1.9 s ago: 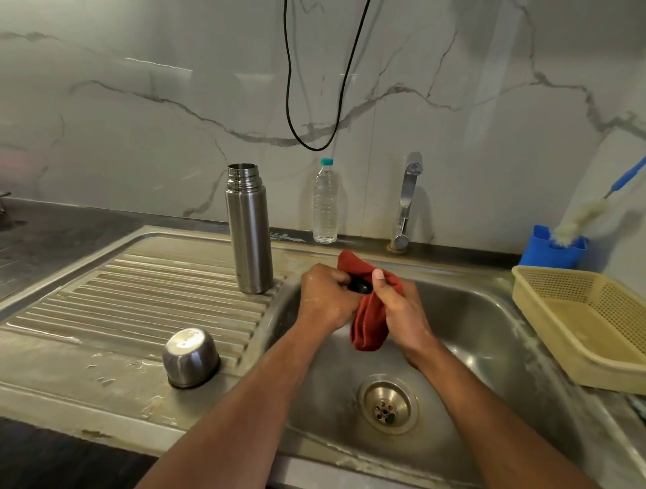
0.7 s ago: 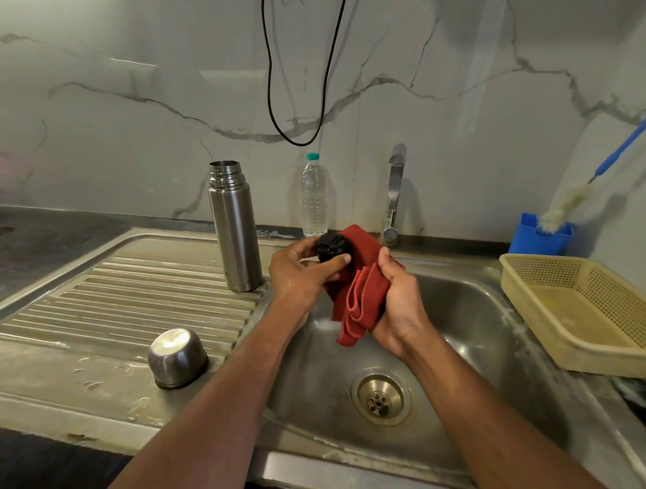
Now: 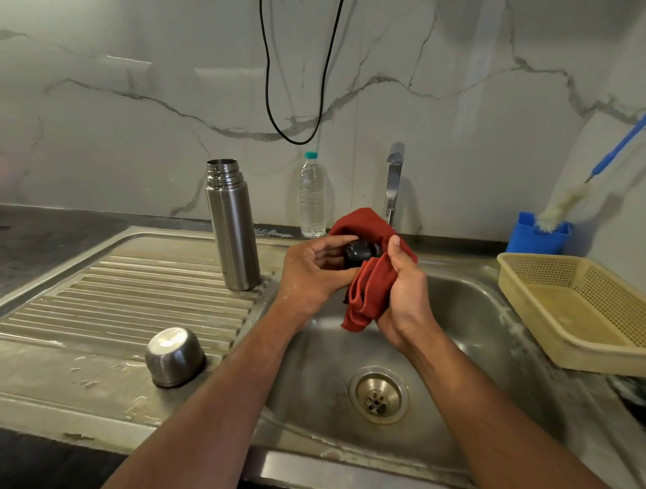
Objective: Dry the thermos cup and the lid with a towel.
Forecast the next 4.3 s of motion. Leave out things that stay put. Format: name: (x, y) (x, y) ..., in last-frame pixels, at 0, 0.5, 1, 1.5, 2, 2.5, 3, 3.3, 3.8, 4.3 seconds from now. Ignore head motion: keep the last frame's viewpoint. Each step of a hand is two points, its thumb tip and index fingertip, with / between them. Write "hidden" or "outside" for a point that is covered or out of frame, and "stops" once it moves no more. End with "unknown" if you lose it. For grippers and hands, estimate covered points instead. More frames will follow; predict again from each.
red towel: (370, 277) (351, 296) (369, 290) (379, 288) (377, 293) (364, 299) (357, 300) (362, 291) (366, 298) (357, 302)
black thermos stopper lid: (360, 252) (329, 248) (354, 257) (358, 263) (359, 267) (330, 263) (328, 264) (320, 258) (342, 274) (322, 266)
left hand: (365, 273)/(351, 239) (342, 261)/(319, 241) (370, 271)/(346, 251) (373, 267)/(355, 260) (371, 281)/(363, 255) (346, 274)/(328, 252) (340, 275)/(320, 251) (338, 269)/(311, 252) (345, 295)/(327, 277) (345, 279)/(308, 262)
right hand: (392, 238)/(363, 242) (379, 248)/(341, 257) (394, 245)/(354, 257) (403, 247)/(363, 257) (400, 249)/(360, 262) (386, 253)/(353, 269) (379, 252)/(347, 269) (388, 248)/(352, 262) (389, 254)/(347, 267) (374, 254)/(342, 276)

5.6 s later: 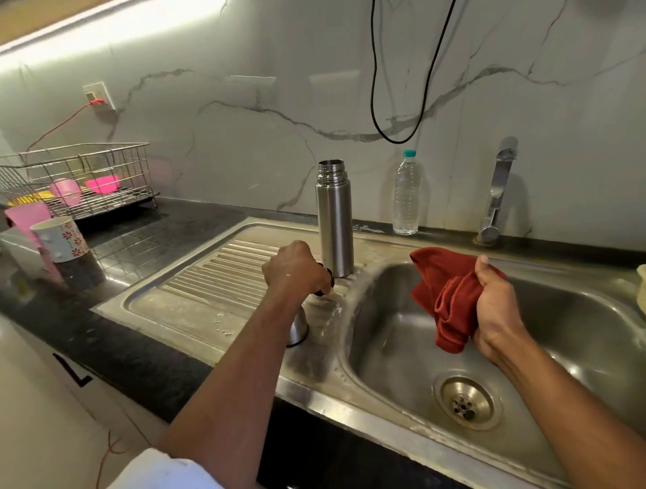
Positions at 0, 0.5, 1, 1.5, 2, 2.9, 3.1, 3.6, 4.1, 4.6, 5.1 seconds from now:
red towel: (452, 295) (450, 297) (451, 295) (445, 292) (456, 287) (473, 289) (481, 286) (477, 287) (473, 288) (474, 285) (461, 281)
steel thermos cup: (298, 329) (298, 329) (374, 285) (431, 264) (443, 262) (471, 271) (479, 269) (480, 264) (479, 261) (478, 260) (460, 260)
left hand: (332, 291)/(309, 268) (321, 318)/(287, 282) (382, 304)/(359, 276) (445, 271)/(420, 262) (464, 269)/(433, 258) (471, 282)/(471, 282) (472, 279)/(479, 298) (464, 254)/(469, 276) (466, 255)/(471, 276) (469, 261)/(472, 273) (458, 278)/(450, 265)
right hand: (478, 256)/(445, 269) (479, 257)/(446, 275) (479, 257)/(444, 278) (457, 254)/(433, 272) (481, 250)/(451, 259) (502, 246)/(477, 256) (513, 248)/(488, 254) (511, 251)/(492, 256) (500, 250)/(489, 257) (501, 249)/(477, 253) (483, 241)/(460, 249)

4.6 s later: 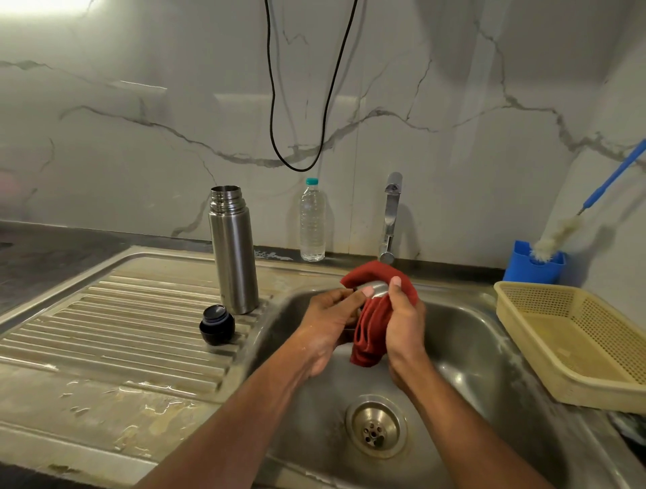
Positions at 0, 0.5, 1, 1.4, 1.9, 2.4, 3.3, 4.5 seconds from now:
red towel: (373, 315) (362, 312) (370, 321) (375, 316) (373, 319) (375, 314) (364, 323) (358, 327)
steel thermos cup: (374, 291) (359, 292) (357, 293) (358, 295) (358, 285) (361, 300) (334, 285) (200, 348)
left hand: (368, 291)/(372, 302) (360, 308)/(352, 294) (369, 303)/(349, 270) (368, 319)/(353, 280) (371, 305)/(351, 268) (366, 325)/(363, 281) (351, 301)/(329, 264) (217, 367)/(189, 325)
right hand: (394, 278)/(375, 282) (379, 271)/(360, 279) (391, 279)/(368, 285) (400, 275)/(378, 283) (400, 276)/(367, 280) (392, 275)/(368, 280) (383, 281)/(346, 292) (383, 283)/(362, 299)

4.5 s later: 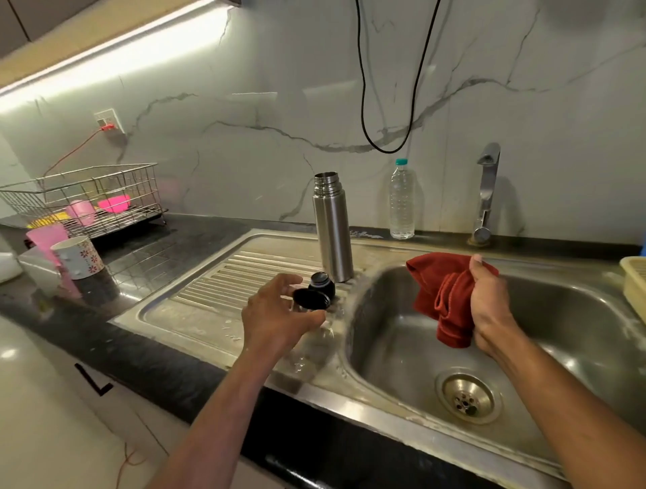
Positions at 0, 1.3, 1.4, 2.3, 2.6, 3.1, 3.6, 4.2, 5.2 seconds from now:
red towel: (448, 295) (452, 284) (451, 285) (454, 288) (452, 310) (436, 289) (441, 287) (545, 281) outside
steel thermos cup: (311, 301) (300, 312) stops
left hand: (325, 315)/(303, 283) (419, 270)/(428, 288) (420, 270)/(429, 276) (421, 249)/(422, 256) (454, 265)/(450, 266) (436, 256)/(423, 254) (420, 246)/(423, 240) (494, 252)/(502, 239) (644, 254)/outside
right hand: (475, 254)/(452, 269) (458, 260)/(459, 256) (456, 263)/(458, 256) (490, 273)/(487, 264) (465, 265)/(454, 253) (441, 299)/(418, 273) (443, 286)/(443, 280) (573, 279)/(570, 268) outside

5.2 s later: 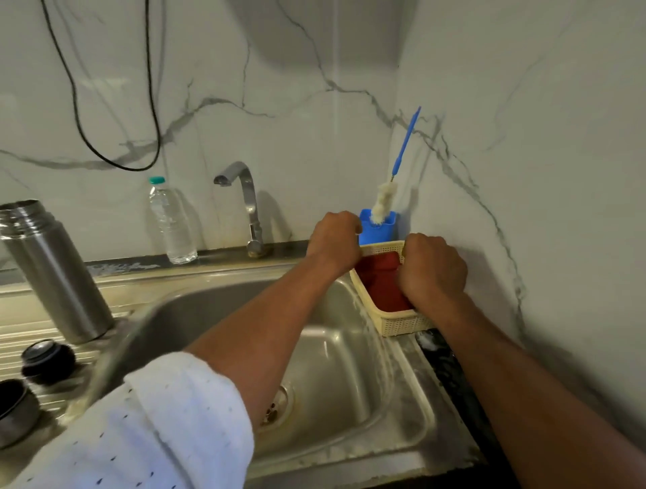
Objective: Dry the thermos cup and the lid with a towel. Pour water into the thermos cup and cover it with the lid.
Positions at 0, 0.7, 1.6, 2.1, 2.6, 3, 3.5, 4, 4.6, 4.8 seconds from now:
clear plastic water bottle: (173, 223) (173, 223) (173, 240) (218, 307) (211, 325) (220, 320) (215, 318) stops
teal bottle cap: (157, 180) (157, 180) (152, 181) (208, 247) (193, 262) (189, 260) (176, 267) (158, 253) (47, 432) (33, 471)
left hand: (349, 246)/(356, 232) (176, 237)/(149, 219) (186, 217)/(154, 203) (225, 296)/(205, 265) (181, 264)/(195, 251) (199, 262)/(187, 255) (193, 256)/(185, 256) (171, 248)/(165, 249) (61, 451)/(42, 427) (51, 486)/(40, 458)
right hand: (407, 259)/(410, 252) (193, 261)/(201, 248) (160, 280)/(200, 244) (197, 317)/(205, 290) (188, 337)/(190, 323) (187, 331)/(195, 307) (181, 334)/(195, 307) (190, 329)/(202, 305) (187, 327)/(198, 299) (185, 331)/(195, 303)

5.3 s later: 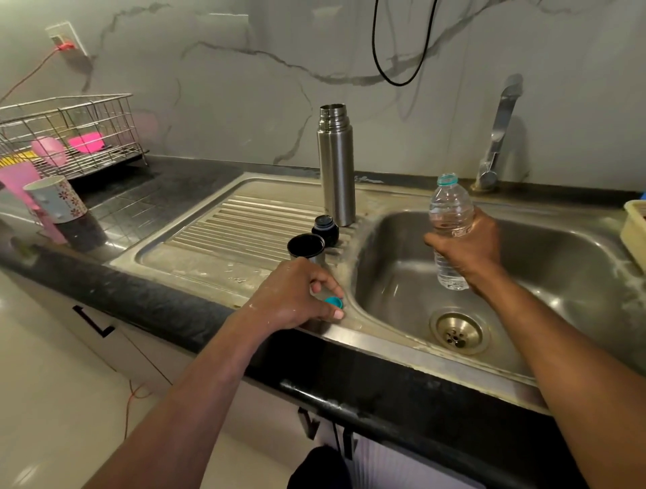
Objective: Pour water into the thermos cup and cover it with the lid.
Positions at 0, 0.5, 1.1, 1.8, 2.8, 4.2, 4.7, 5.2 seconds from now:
steel thermos flask: (337, 166) (337, 166) (352, 164) (428, 205) (445, 211) stops
clear plastic water bottle: (452, 233) (453, 234) (454, 234) (520, 199) (551, 36) (532, 24) (529, 22) (527, 25)
left hand: (343, 315)/(342, 293) (352, 180)/(313, 148) (376, 163)/(345, 143) (451, 217)/(422, 154) (471, 225)/(447, 161) (468, 223)/(443, 161) stops
right hand: (424, 237)/(439, 213) (427, 238)/(439, 217) (428, 238)/(443, 219) (483, 209)/(504, 179) (553, 41)/(516, 35) (541, 19)/(507, 16) (545, 13)/(509, 15) (536, 18)/(507, 19)

